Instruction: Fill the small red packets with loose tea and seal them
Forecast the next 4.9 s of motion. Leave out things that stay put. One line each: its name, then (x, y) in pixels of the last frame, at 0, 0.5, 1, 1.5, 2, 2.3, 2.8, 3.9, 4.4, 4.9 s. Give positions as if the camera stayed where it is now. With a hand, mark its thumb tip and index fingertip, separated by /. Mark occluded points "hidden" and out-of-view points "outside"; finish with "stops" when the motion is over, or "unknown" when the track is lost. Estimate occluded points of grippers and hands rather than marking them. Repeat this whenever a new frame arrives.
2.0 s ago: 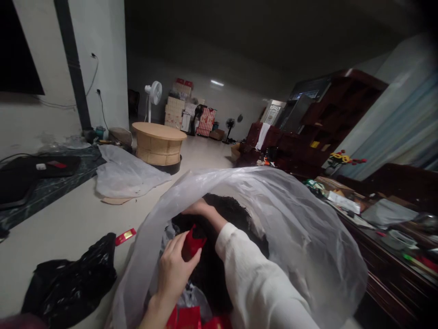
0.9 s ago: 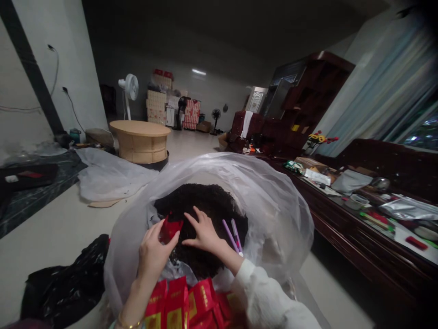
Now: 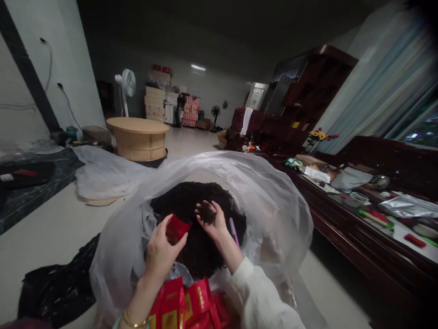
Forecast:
red tea packet with gold label: (177, 229) (181, 230) (189, 225) (186, 225) stops
handful of dark tea leaves: (206, 213) (205, 217) (198, 202) (190, 209) hidden hidden hidden hidden hidden hidden
left hand: (182, 230)/(171, 214) (184, 232)/(181, 215) (189, 228)/(186, 215) (188, 227)/(184, 213) (188, 231)/(187, 216) (188, 230)/(185, 216) (189, 233)/(182, 211) (183, 237)/(181, 222) (186, 235)/(178, 222) (189, 235)/(179, 225)
right hand: (209, 201)/(205, 202) (204, 203)/(204, 205) (207, 186)/(199, 188) (192, 208)/(186, 206) (191, 214)/(188, 207) (190, 220)/(186, 212) (190, 223)/(183, 219) (195, 219)/(189, 210) (198, 218)/(193, 208) (196, 223)/(192, 219)

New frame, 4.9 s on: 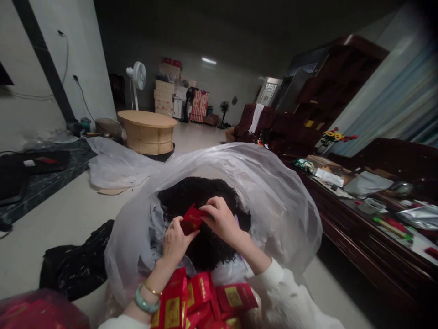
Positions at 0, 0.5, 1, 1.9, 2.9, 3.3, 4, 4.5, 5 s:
red tea packet with gold label: (191, 221) (187, 230) (186, 233) (191, 228) (190, 227) (185, 226) (189, 235) stops
left hand: (194, 228)/(184, 218) (183, 224)/(184, 222) (183, 224)/(183, 225) (184, 222)/(187, 221) (187, 221)/(187, 224) (188, 219)/(187, 221) (189, 219)/(190, 222) (189, 241)/(183, 242) (184, 248)/(178, 250)
right hand: (201, 217)/(197, 213) (197, 225)/(194, 220) (195, 237)/(195, 229) (206, 215)/(198, 220) (203, 211)/(201, 211) (189, 233)/(188, 218) (190, 230)/(188, 224) (197, 242)/(200, 237) (199, 254)/(204, 247)

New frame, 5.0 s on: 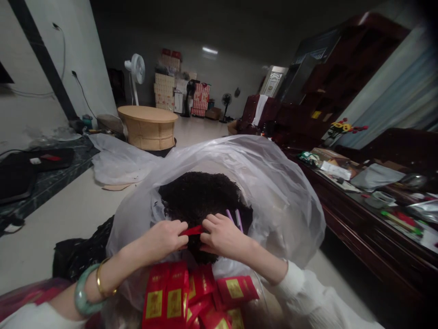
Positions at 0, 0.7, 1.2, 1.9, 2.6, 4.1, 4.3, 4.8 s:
red tea packet with gold label: (193, 232) (191, 233) (193, 232) (198, 241) (198, 259) (193, 270) (192, 269) (189, 248)
purple handheld heat sealer: (236, 222) (236, 222) (236, 222) (236, 222) (236, 222) (206, 243) (203, 243) (206, 225)
left hand: (185, 242)/(180, 244) (188, 228)/(190, 233) (195, 227)/(195, 208) (203, 226)/(198, 216) (209, 257)/(207, 246) (207, 262)/(204, 257) (206, 260)/(203, 259) (187, 231)/(201, 238)
right hand: (200, 248)/(205, 241) (199, 230)/(201, 223) (195, 220)/(206, 224) (194, 211)/(197, 214) (184, 232)/(197, 236) (209, 255)/(203, 242) (206, 251)/(200, 243) (204, 229)/(201, 224)

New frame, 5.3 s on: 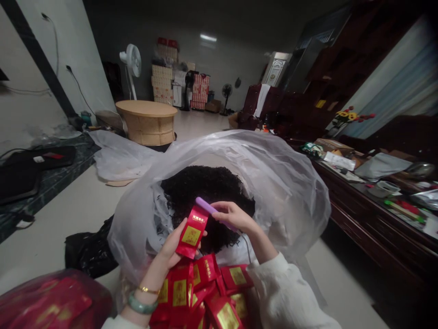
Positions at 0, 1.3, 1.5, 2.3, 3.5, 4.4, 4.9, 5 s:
red tea packet with gold label: (192, 234) (192, 238) (192, 238) (193, 240) (185, 262) (169, 265) stops
purple handheld heat sealer: (211, 209) (207, 215) (207, 215) hidden (242, 218) stops
left hand: (189, 219)/(202, 225) (190, 220)/(203, 228) (190, 221)/(203, 228) (191, 224)/(204, 234) unknown
right hand: (209, 216)/(205, 211) (207, 220)/(203, 214) (206, 220)/(203, 215) (219, 206)/(219, 206) (193, 230)/(199, 241) (198, 225)/(206, 200) (194, 216)/(198, 197) (196, 212)/(197, 198)

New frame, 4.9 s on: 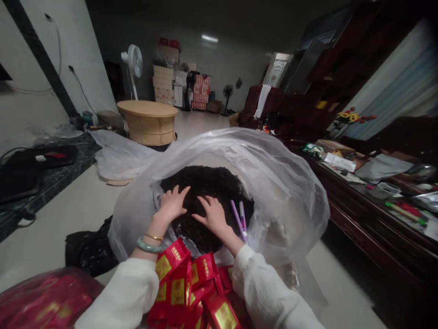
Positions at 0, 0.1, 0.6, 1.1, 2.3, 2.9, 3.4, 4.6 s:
left hand: (183, 209)/(188, 187) (183, 206)/(189, 189) (190, 199)/(193, 186) (195, 212)/(202, 196) (197, 210)/(201, 199) (180, 249)/(178, 244) (207, 244)/(213, 242) (210, 242)/(215, 240)
right hand: (194, 215)/(198, 197) (196, 211)/(197, 198) (202, 199)/(202, 185) (204, 213)/(202, 194) (222, 212)/(216, 202) (222, 242)/(218, 239) (218, 241)/(214, 239) (218, 234)/(219, 213)

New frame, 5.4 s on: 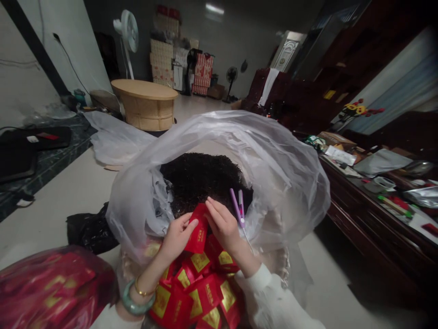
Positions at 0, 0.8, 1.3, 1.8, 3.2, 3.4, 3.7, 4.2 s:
red tea packet with gold label: (198, 228) (194, 213) (196, 222) (194, 231) (194, 194) (190, 194) (178, 188) (176, 186)
left hand: (199, 220)/(203, 219) (194, 212)/(197, 203) (196, 215)/(201, 208) (196, 213)/(197, 217) (189, 200)/(194, 183) (185, 199)/(191, 183) (180, 191)/(178, 178) (180, 189)/(174, 176)
right hand: (209, 215)/(205, 201) (198, 233)/(195, 216) (205, 206)/(201, 202) (203, 216)/(199, 216) (196, 184)/(188, 197) unknown

